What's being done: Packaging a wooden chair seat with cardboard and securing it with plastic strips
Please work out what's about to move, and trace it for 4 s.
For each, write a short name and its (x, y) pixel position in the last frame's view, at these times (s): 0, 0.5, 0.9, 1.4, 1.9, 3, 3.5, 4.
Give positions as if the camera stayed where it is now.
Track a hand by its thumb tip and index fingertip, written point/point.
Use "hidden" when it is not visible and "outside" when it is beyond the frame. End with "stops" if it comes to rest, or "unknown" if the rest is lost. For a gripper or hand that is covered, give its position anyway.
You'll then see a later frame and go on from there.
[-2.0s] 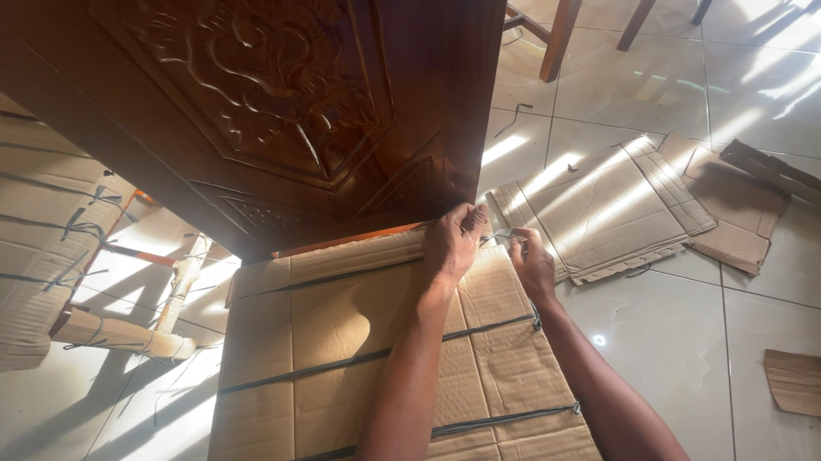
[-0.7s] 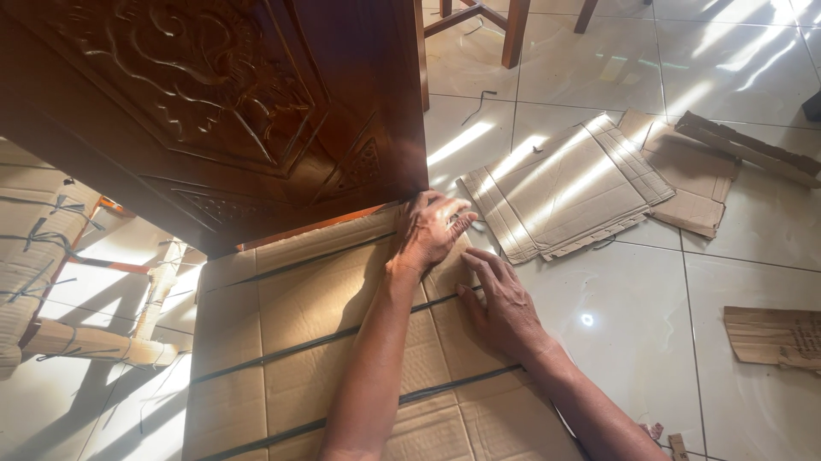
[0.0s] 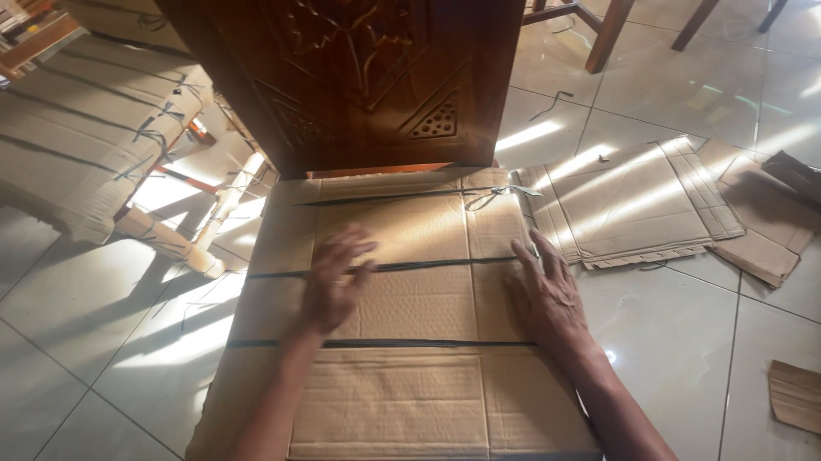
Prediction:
left hand: (383, 271)/(388, 254) (297, 355)/(276, 321) (267, 365)/(231, 330) (274, 354)/(227, 333) (264, 355)/(226, 337) (291, 386)/(285, 379) (368, 424)/(383, 406) (370, 426)/(378, 409)
right hand: (506, 280)/(513, 243) (513, 355)/(536, 300) (525, 341)/(555, 299) (537, 336)/(558, 307) (538, 349)/(563, 305) (508, 381)/(494, 338) (450, 458)/(414, 401) (440, 450)/(407, 407)

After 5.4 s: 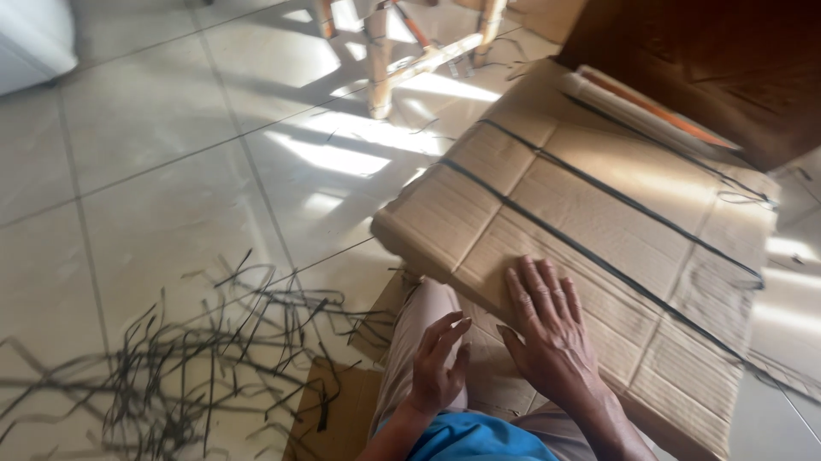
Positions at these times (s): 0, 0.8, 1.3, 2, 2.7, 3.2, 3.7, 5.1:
black plastic strip: hidden hidden (321, 386) (408, 335) (458, 315) (471, 337) (444, 332) (330, 197)
left hand: (469, 346)/(469, 323) (369, 360)/(361, 350) (335, 385)/(327, 381) (381, 343)/(377, 333) (395, 318)/(407, 319) (428, 311)/(438, 315) (456, 327)/(466, 337) (347, 187)/(355, 189)
right hand: (502, 331)/(507, 273) (403, 399)/(393, 374) (395, 394)/(392, 373) (413, 350)/(402, 343) (529, 345)/(523, 344) (517, 351)/(520, 361) (492, 352)/(486, 336) (524, 341)/(520, 342)

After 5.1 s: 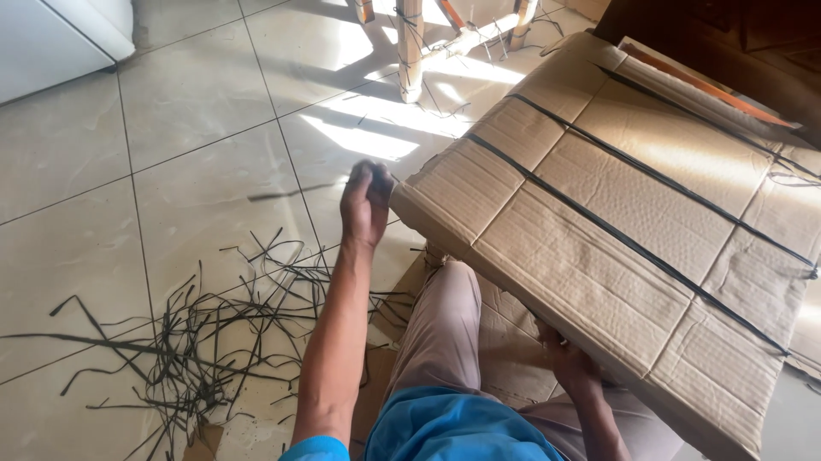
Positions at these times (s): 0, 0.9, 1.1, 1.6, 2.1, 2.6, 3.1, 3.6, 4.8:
black plastic strip: (353, 183) (482, 197) (508, 215) (533, 242) (561, 280) (577, 292) (579, 296) (583, 291) (590, 315)
left hand: (369, 172)/(377, 173) (539, 222)/(536, 214) (555, 238)/(552, 233) (625, 288)/(615, 287) (683, 356)/(674, 352) (769, 424)/(769, 414) (776, 431)/(761, 424) (560, 280)/(561, 276) outside/(819, 440)
right hand: (545, 332)/(542, 333) outside outside outside outside outside outside/(801, 441) outside/(808, 441) outside

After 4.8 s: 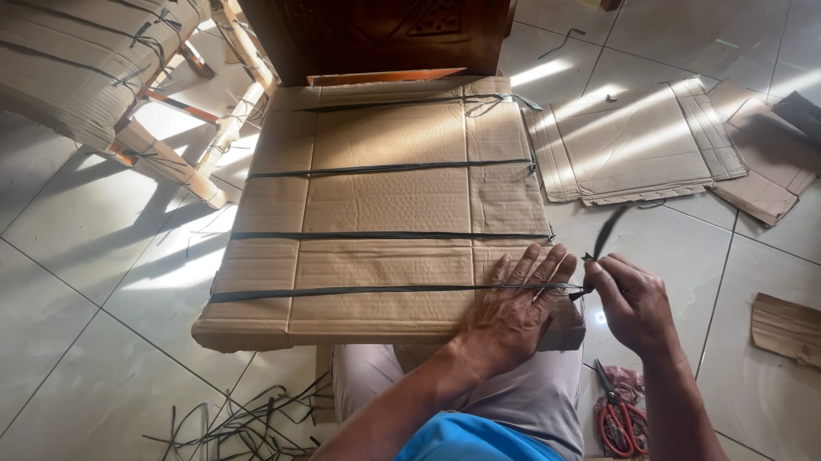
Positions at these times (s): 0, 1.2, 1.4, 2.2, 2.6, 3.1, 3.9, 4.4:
left hand: (554, 310)/(567, 259) (566, 298)/(555, 313) (587, 280)/(576, 300) (582, 256)/(565, 288) (583, 253)/(564, 289) (577, 251)/(560, 289) (553, 260)/(545, 286) (567, 270)/(573, 255)
right hand: (597, 265)/(589, 287) (558, 266)/(560, 261) (570, 280)/(561, 256) (559, 269)/(564, 252) (594, 276)/(572, 284) (604, 249)/(594, 247) (583, 239)/(575, 241) (580, 241)/(568, 242)

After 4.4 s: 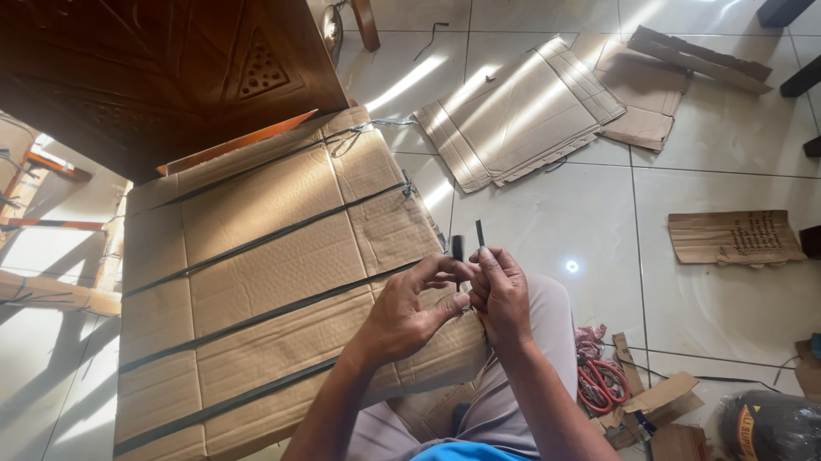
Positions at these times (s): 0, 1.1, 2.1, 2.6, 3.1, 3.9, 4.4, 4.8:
black plastic strip: (314, 370) (305, 373) stops
left hand: (470, 306)/(471, 286) (468, 306)/(459, 306) (464, 298)/(456, 298) (466, 297)/(458, 297) (463, 306)/(458, 304) (459, 309)/(455, 306) (467, 322)/(461, 309) (476, 319)/(459, 302)
right hand: (488, 254)/(476, 259) (494, 260)/(483, 262) (480, 305)/(468, 298) (479, 320)/(472, 309) (479, 316)/(473, 307) (474, 317)/(469, 311) (485, 303)/(476, 312) (484, 305)/(478, 319)

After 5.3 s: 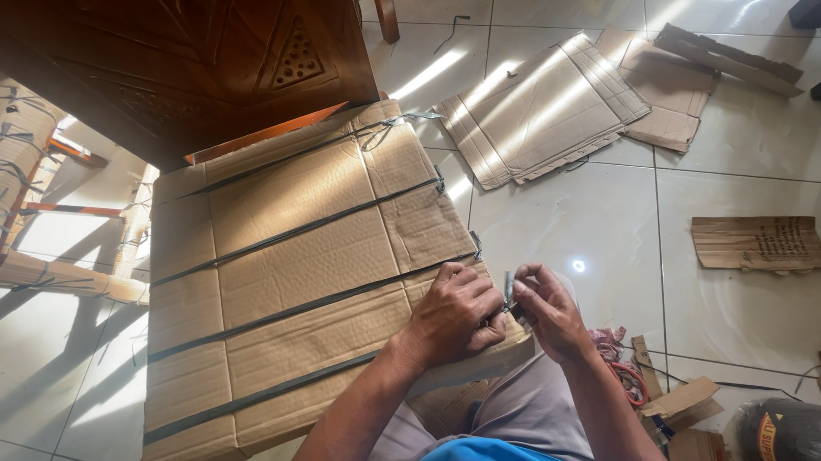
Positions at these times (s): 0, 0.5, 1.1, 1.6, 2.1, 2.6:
left hand: (498, 308)/(489, 311) (503, 311)/(497, 311) (509, 321)/(494, 318) (519, 323)/(496, 325) (509, 306)/(501, 297) (288, 359)/(270, 341)
right hand: (519, 284)/(516, 278) (527, 292)/(518, 310) (569, 258)/(561, 285) (535, 243)/(539, 277) (533, 257)/(529, 274) (498, 308)/(511, 263)

